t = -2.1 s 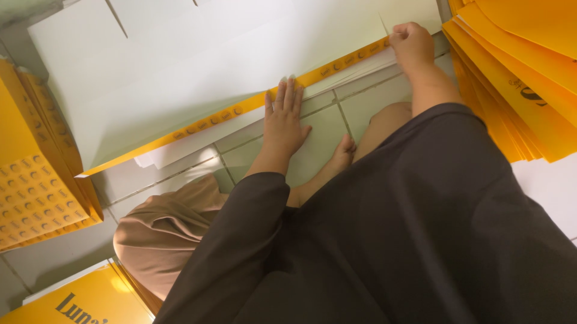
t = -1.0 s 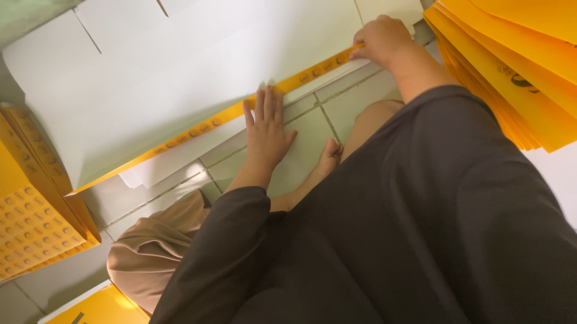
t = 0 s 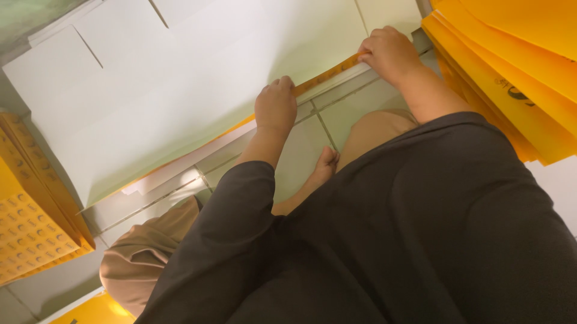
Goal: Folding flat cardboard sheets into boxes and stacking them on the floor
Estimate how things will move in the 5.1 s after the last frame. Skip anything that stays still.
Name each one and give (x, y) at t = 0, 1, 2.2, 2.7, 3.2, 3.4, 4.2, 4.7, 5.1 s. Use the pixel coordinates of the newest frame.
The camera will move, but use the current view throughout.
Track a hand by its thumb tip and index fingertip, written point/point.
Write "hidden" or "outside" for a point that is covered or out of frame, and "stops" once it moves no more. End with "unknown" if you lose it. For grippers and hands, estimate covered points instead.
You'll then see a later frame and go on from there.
yellow and white cardboard box blank: (209, 83) (202, 77) (194, 70) (193, 72) (192, 67) (194, 63) (206, 62) (192, 79) (199, 83)
left hand: (280, 99)/(288, 93) (349, 118)/(352, 71) (322, 107)/(310, 65) (272, 130)/(252, 98) (254, 138)/(239, 105) (221, 134)/(189, 118) (99, 178)/(89, 191) (59, 198)/(82, 194) (87, 201)/(118, 192)
right hand: (358, 57)/(360, 57) (368, 54)/(377, 40) (334, 72)/(350, 26) (311, 88)/(336, 33) (264, 120)/(262, 91) (260, 119)/(262, 92) (263, 128)/(265, 95) (270, 130)/(277, 98) (212, 159)/(198, 145)

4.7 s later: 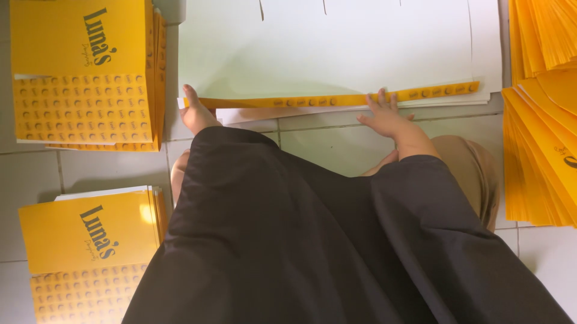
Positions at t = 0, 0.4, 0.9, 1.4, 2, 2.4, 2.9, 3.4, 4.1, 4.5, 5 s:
yellow and white cardboard box blank: (326, 47) (329, 53) (339, 49) (354, 48) (359, 56) (352, 58) (348, 57) (348, 56) (345, 57) (349, 53) (355, 38)
left hand: (182, 84)/(186, 96) (189, 102)/(204, 112) (240, 99)/(229, 85) (322, 111)/(323, 88) (284, 91)/(285, 94) (272, 95)/(273, 100) (275, 111)/(275, 109) (275, 110)/(275, 105) (272, 110)/(271, 103) (261, 106)/(260, 77) (282, 50)/(266, 27)
right hand: (355, 115)/(368, 97) (302, 115)/(298, 99) (283, 100)/(282, 102) (320, 91)/(323, 92) (337, 88)/(344, 84) (332, 92)/(342, 75) (334, 90)/(340, 76) (290, 103)/(283, 89) (328, 106)/(319, 95) (320, 122)/(323, 96) (322, 124)/(327, 97)

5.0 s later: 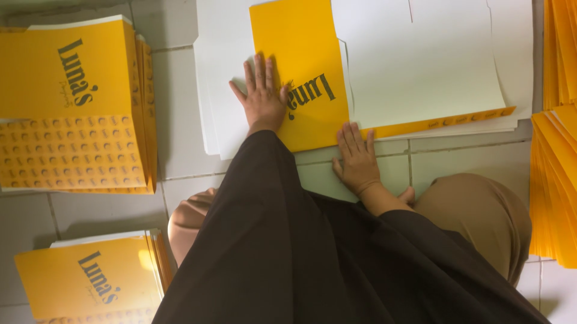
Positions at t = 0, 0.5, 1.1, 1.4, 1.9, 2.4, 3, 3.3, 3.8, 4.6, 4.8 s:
yellow and white cardboard box blank: (370, 68) (369, 71) (379, 82) (374, 69) (378, 65) (299, 69) (290, 72) (285, 85) (278, 76) (297, 77) (298, 78)
left hand: (288, 83)/(268, 58) (293, 86)/(273, 59) (297, 142)/(273, 122) (290, 139)/(264, 122) (285, 145)/(269, 123) (335, 123)/(299, 101) (347, 128)/(306, 100) (349, 141)/(323, 114) (240, 121)/(217, 116) (295, 116)/(269, 101) (316, 123)/(296, 98)
right hand: (333, 159)/(338, 132) (300, 158)/(312, 123) (362, 137)/(385, 112) (391, 123)/(406, 97) (470, 108)/(509, 97) (406, 116)/(413, 109) (348, 120)/(356, 116) (359, 122)/(357, 101) (336, 126)/(325, 108) (340, 129)/(328, 112) (339, 131)/(328, 112)

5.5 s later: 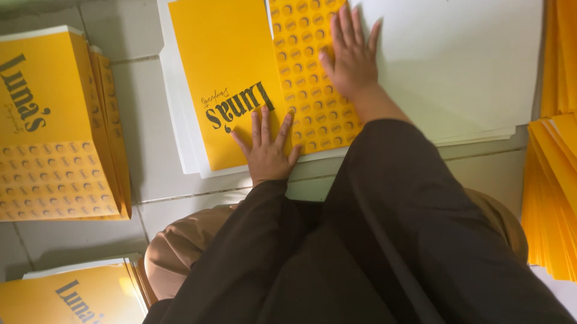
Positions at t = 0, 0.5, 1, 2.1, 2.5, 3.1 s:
yellow and white cardboard box blank: (269, 76) (274, 90) (273, 96) (270, 83) (251, 163) (400, 155)
left hand: (303, 143)/(290, 114) (306, 142)/(291, 112) (304, 142)/(290, 112) (225, 138)/(207, 132) (231, 247)/(253, 207) (113, 302)/(118, 259)
right hand: (319, 50)/(334, 13) (347, 99)/(352, 68) (320, 119)/(336, 87) (290, 174)/(298, 143) (353, 159)/(345, 148) (531, 193)/(536, 185)

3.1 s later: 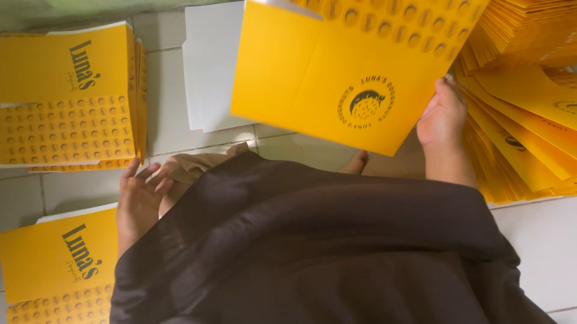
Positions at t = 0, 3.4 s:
left hand: (135, 180)/(141, 158) (209, 142)/(205, 132)
right hand: (431, 74)/(433, 68) (488, 95)/(488, 77)

